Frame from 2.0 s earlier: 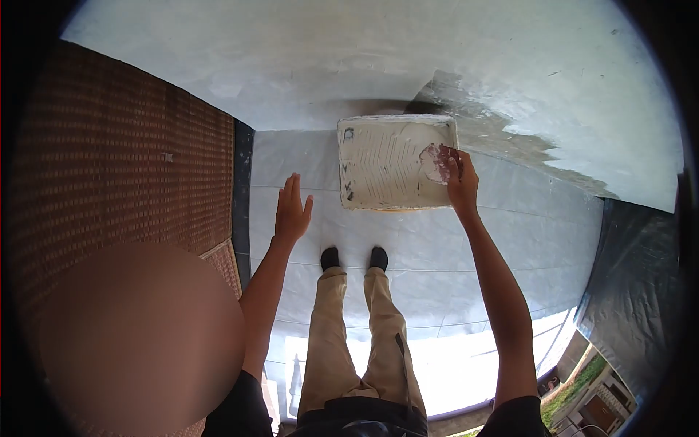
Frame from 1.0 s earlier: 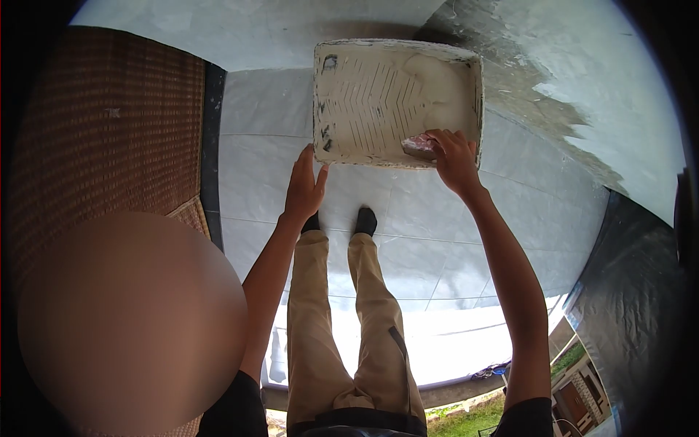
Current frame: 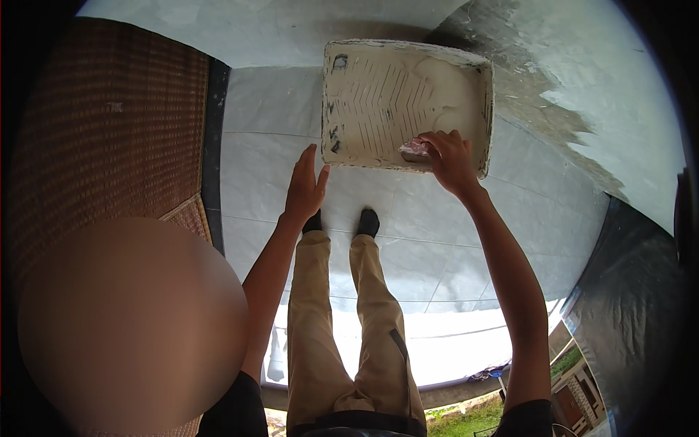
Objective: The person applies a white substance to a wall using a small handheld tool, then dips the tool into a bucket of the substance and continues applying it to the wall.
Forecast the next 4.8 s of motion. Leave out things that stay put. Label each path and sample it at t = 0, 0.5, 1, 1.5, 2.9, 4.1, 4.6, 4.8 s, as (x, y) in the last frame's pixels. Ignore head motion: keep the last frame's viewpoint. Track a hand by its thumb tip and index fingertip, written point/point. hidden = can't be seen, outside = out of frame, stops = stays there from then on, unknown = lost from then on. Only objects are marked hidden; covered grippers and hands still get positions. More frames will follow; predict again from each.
red plastic putty scraper: (417, 151) (414, 150) (412, 149) (412, 148) (427, 121) hidden hidden hidden
right hand: (431, 150)/(420, 141) (428, 148)/(417, 139) (424, 143)/(413, 136) (423, 143)/(413, 135) (440, 108)/(426, 107) unknown

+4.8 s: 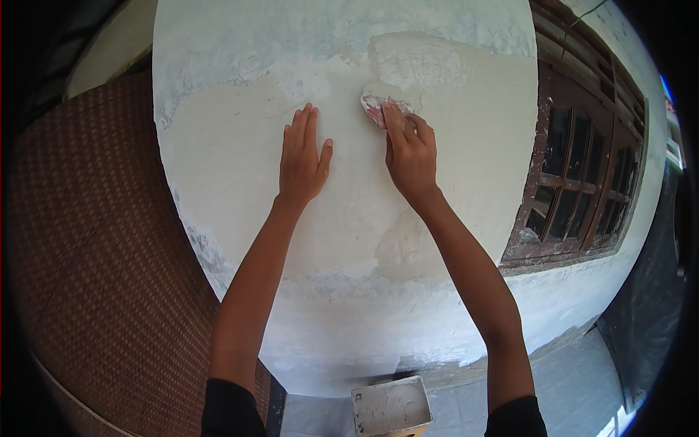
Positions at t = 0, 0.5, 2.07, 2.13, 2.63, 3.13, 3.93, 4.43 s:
red plastic putty scraper: (381, 110) (386, 122) (405, 89) (413, 88) (428, 84) (453, 88) (392, 98) (437, 78)
right hand: (395, 131)/(389, 107) (395, 140)/(387, 121) (416, 77)/(428, 67) (420, 81)/(432, 72) (435, 78)/(446, 72) (458, 81)/(469, 79) (397, 92)/(407, 77) (441, 71)/(449, 68)

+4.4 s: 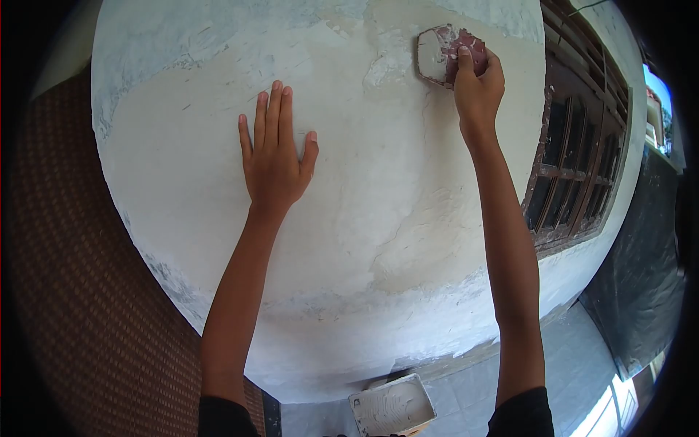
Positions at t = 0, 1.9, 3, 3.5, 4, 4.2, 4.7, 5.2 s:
red plastic putty scraper: (449, 57) (432, 77) (417, 102) (440, 93) (450, 75) (424, 73) (471, 63) (421, 66)
right hand: (457, 48)/(462, 47) (443, 72)/(453, 62) (428, 92)/(435, 73) (451, 85)/(455, 73) (458, 69)/(469, 61) (438, 66)/(447, 55) (486, 59)/(491, 60) (436, 60)/(444, 49)

